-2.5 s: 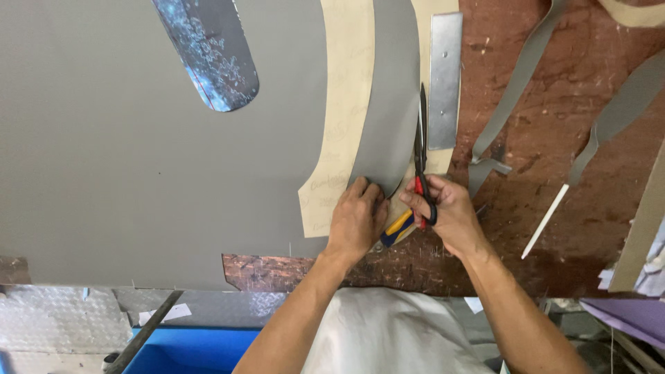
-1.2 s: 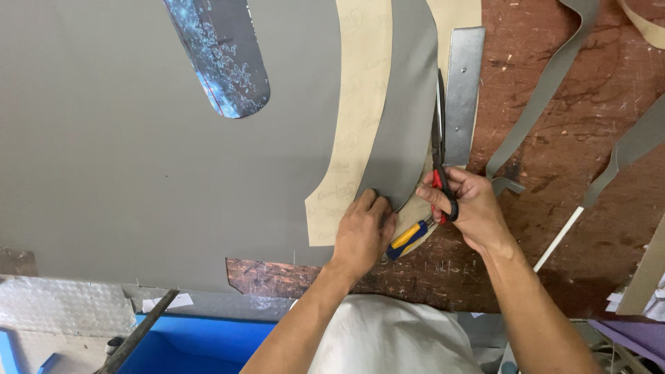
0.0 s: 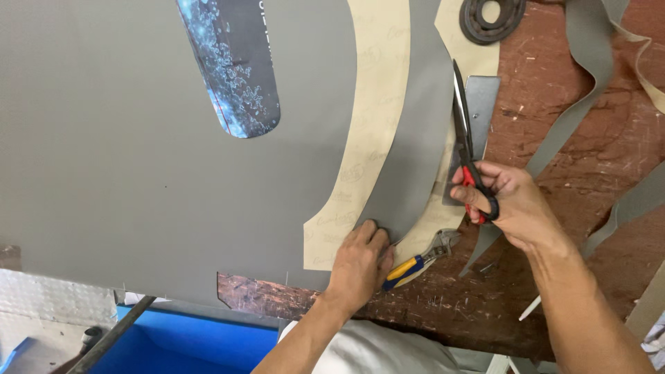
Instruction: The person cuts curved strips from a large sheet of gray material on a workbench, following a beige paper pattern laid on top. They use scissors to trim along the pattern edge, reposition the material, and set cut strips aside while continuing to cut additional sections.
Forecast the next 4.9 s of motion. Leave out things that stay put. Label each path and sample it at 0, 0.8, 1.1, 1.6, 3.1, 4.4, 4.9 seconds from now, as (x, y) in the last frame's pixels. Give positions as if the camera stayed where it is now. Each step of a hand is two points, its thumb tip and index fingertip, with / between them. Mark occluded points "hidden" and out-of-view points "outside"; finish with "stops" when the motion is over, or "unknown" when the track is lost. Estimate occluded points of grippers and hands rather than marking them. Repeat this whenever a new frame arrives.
red and black scissors: (465, 151) (488, 122) (492, 110) (493, 107) (418, 105) (432, 44) (432, 41)
large gray sheet: (192, 156) (192, 156) (192, 156) (186, 161) (160, 159) (113, 179) (92, 189)
left hand: (390, 250)/(384, 245) (390, 250)/(387, 247) (391, 250)/(388, 246) (392, 251)/(388, 246) (335, 229)/(329, 230) stops
right hand: (453, 193)/(453, 183) (483, 166)/(479, 155) (486, 150)/(483, 143) (493, 143)/(489, 136) (400, 121)/(402, 132) (412, 59)/(415, 75) (411, 53)/(414, 74)

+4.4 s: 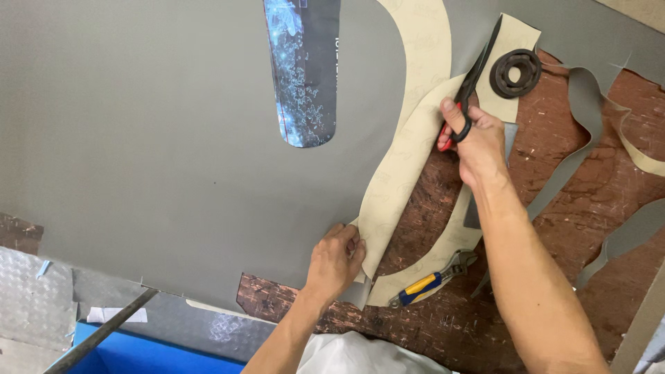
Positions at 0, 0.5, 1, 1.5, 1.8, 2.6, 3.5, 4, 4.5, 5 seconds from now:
red and black scissors: (465, 91) (468, 89) (562, 194) (579, 206) stops
blue and yellow adjustable wrench: (434, 279) (434, 279) (442, 275) (454, 287) (461, 309) stops
rectangular metal plate: (492, 175) (492, 175) (492, 175) (491, 171) (517, 162) (548, 164) stops
black round bearing: (514, 74) (514, 74) (514, 74) (514, 74) (514, 74) hidden hidden (571, 76) stops
white marking pencil: (557, 313) (557, 313) (557, 313) (557, 313) (557, 313) (557, 313) (552, 318) (494, 292) (510, 286) (456, 288)
beige curved pattern with gray back: (470, 182) (470, 182) (470, 182) (470, 182) (470, 182) (484, 178) (542, 164) (429, 123) (416, 127) (423, 146)
large gray sheet: (203, 161) (196, 164) (242, 162) stops
left hand: (361, 244)/(356, 244) (361, 241)/(354, 241) (416, 299)/(419, 275) (420, 307)/(442, 282) (399, 297)/(423, 276) (401, 295)/(405, 284) outside (420, 240)/(407, 221) (360, 204)/(363, 196) (346, 230)/(348, 214)
right hand: (446, 102)/(444, 115) (447, 96)/(445, 114) (527, 227)/(556, 220) (457, 204)/(475, 179) (492, 168)/(512, 143) unknown

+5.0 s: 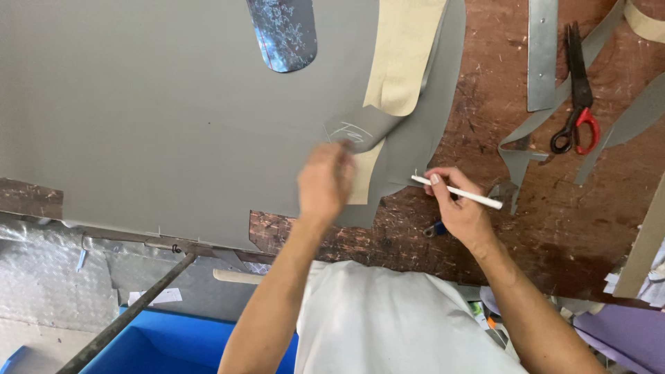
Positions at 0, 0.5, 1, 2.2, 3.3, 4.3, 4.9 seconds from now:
white marking pencil: (456, 191) (434, 185) (451, 177) (516, 248) (414, 246) outside (502, 342)
beige curved pattern with gray back: (407, 47) (407, 47) (407, 47) (417, 3) outside (444, 297) hidden
curved gray strip: (434, 93) (434, 93) (434, 93) (439, 67) outside (444, 315) hidden
left hand: (344, 159)/(344, 143) (391, 183)/(400, 138) (392, 183)/(401, 136) (416, 82)/(403, 44) outside (323, 359)/(340, 357) outside
right hand: (430, 180)/(426, 174) (414, 173)/(413, 163) (423, 171)/(420, 161) (485, 223)/(480, 215) (435, 195)/(432, 180) (500, 348)/(516, 335) (510, 315)/(521, 315)

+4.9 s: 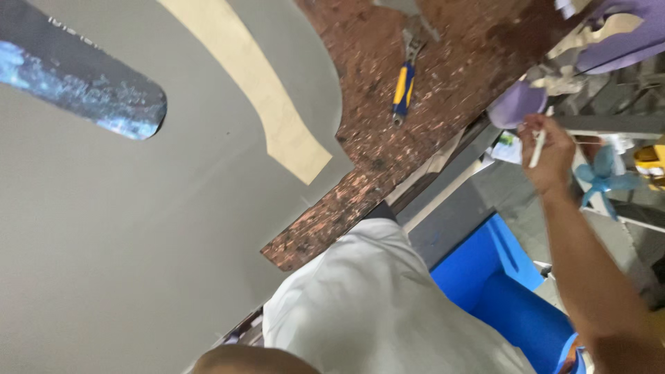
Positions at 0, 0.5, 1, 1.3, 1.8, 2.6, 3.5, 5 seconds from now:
blue and yellow adjustable wrench: (406, 77) (406, 77) (406, 77) (406, 77) (406, 77) (406, 77) (406, 77) (408, 62)
white marking pencil: (537, 148) (416, 171) (357, 143) (358, 149) (366, 145) (368, 146) (370, 145) (427, 82)
beige arc-shaped pattern: (231, 50) (231, 50) (212, 28) (249, 35) (259, 49) (255, 35) (260, 44) (258, 29)
left hand: outside (391, 261)/(398, 248) (266, 57)/outside (300, 74)/outside (299, 82)/outside (292, 75)/outside (295, 77)/outside (320, 175)/(286, 133)
right hand: (524, 122)/(532, 114) (402, 155)/(397, 141) (321, 156)/(349, 108) (318, 170)/(355, 112) (327, 170)/(360, 108) (329, 172)/(361, 109) (335, 168)/(363, 108) (390, 82)/(417, 62)

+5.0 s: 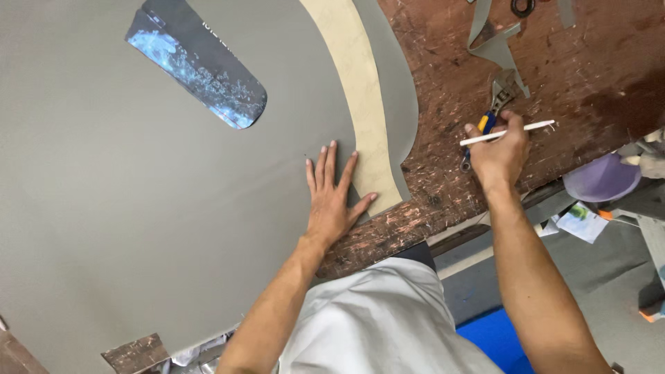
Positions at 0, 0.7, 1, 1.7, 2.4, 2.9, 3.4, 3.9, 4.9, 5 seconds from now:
red and black scissors: (523, 6) (523, 6) (523, 6) (523, 6) (523, 6) (523, 6) outside (553, 19) (414, 256) (413, 257)
blue and yellow adjustable wrench: (492, 110) (370, 147) (367, 154) stops
rectangular metal plate: outside outside outside outside outside (318, 1) (318, 1) (318, 1) hidden hidden
white marking pencil: (507, 133) (395, 161) (420, 146) outside outside outside outside outside hidden hidden
left hand: (377, 195)/(356, 150) (377, 203)/(347, 155) (376, 211)/(350, 160) (386, 130)/(373, 109) (386, 129)/(372, 108) (372, 71)/(357, 47) (351, 45)/(332, 22) (320, 137)/(318, 115) (349, 220)/(371, 194) (348, 218)/(370, 194)
right hand: (468, 124)/(500, 111) (366, 162)/(385, 144) (388, 149)/(406, 129) outside outside (472, 15)/(448, 13) (508, 17)/outside (553, 47)/outside (408, 298)/(409, 282) (406, 299)/(408, 283)

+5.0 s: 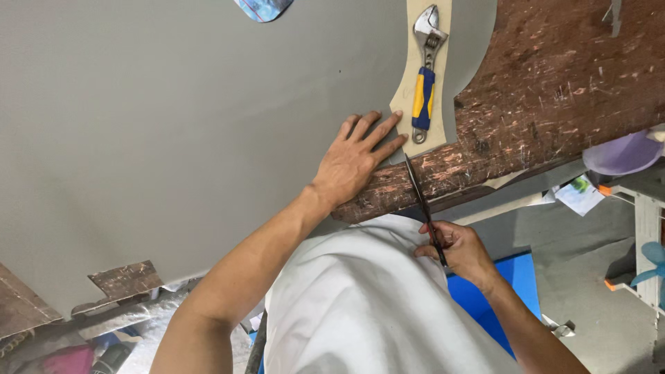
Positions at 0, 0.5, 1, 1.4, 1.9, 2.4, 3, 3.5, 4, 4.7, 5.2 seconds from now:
red and black scissors: (424, 211) (422, 209) (422, 210) (421, 208) (420, 208) (421, 207) (420, 207) (417, 200) (415, 190) (410, 175) (409, 171)
left hand: (372, 160)/(403, 135) (374, 158)/(404, 135) (378, 155)/(404, 133) (377, 155)/(404, 134) (388, 164)/(404, 135) (388, 164)/(404, 135) (389, 163)/(405, 135) (385, 165)/(402, 119) (382, 168)/(402, 93) (381, 170)/(397, 85) (384, 166)/(390, 82)
right hand: (418, 252)/(421, 236) (410, 251)/(420, 237) (409, 248)/(416, 235) (407, 248)/(416, 237) (406, 246)/(417, 238) (406, 248)/(415, 236) (406, 247)/(416, 237) (405, 238)/(412, 229) (402, 228)/(408, 218) (400, 213)/(404, 203) (398, 209)/(401, 199)

